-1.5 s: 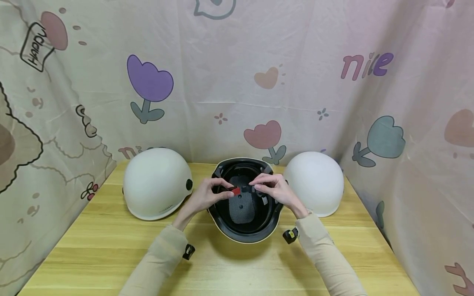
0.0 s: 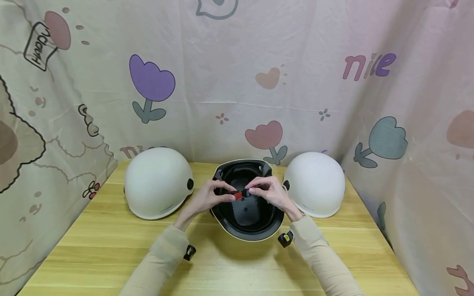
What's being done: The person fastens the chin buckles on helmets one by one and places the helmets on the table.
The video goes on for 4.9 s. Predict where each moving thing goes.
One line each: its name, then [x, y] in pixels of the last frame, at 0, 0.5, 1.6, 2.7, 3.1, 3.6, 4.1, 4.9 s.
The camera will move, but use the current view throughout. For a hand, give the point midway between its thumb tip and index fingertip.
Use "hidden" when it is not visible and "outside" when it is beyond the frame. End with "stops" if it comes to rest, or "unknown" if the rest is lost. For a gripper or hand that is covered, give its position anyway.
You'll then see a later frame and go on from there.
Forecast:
left hand: [231, 198] [231, 198] [230, 196] [223, 192] [220, 195] [218, 196] [214, 196] [214, 201]
right hand: [243, 191] [243, 190] [240, 193] [244, 189] [245, 191] [245, 192] [248, 191] [266, 181]

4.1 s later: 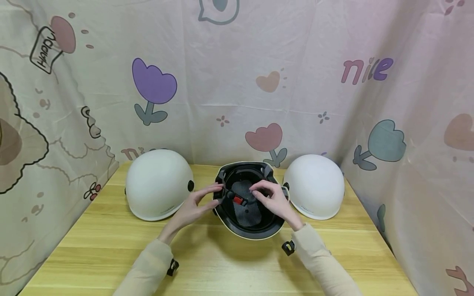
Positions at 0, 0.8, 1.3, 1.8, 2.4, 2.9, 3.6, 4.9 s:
cream helmet: [250, 201] [249, 200] [246, 198] [244, 197] [242, 194] [242, 192] [243, 192] [243, 188]
left hand: [215, 197] [214, 202] [211, 199] [208, 196] [206, 191] [207, 189] [209, 187] [216, 186]
right hand: [248, 193] [266, 183] [265, 183] [263, 185] [257, 188] [256, 189] [257, 190] [232, 178]

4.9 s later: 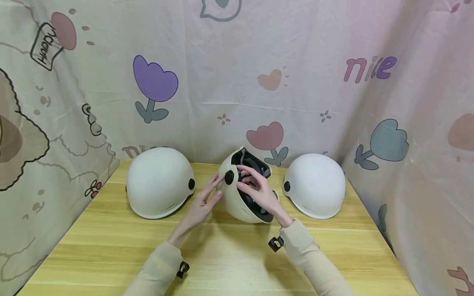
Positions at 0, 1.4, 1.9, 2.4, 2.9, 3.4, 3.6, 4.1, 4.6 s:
left hand: [217, 185] [221, 178] [218, 175] [216, 174] [213, 172] [214, 174] [216, 175] [219, 175] [220, 176]
right hand: [233, 177] [241, 173] [246, 168] [250, 168] [256, 166] [263, 166] [265, 165] [272, 167] [276, 170]

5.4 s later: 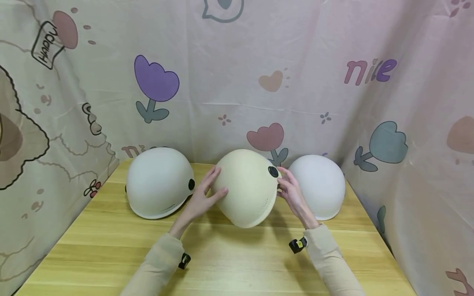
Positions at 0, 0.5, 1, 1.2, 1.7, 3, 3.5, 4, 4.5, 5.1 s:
cream helmet: [245, 187] [246, 187] [247, 189] [247, 190] [246, 192] [237, 191] [236, 192] [235, 190] [233, 188] [232, 186]
right hand: [274, 173] [267, 176] [268, 180] [268, 179] [264, 180] [256, 184] [255, 185] [253, 183] stops

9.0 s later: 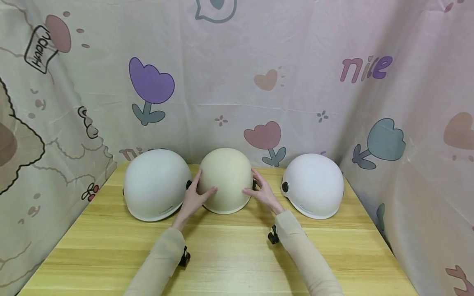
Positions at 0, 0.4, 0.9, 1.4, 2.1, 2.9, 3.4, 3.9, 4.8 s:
right hand: [243, 179] [244, 179] [244, 179] [246, 179] [256, 182] [278, 179] [300, 176] [315, 174] [318, 175]

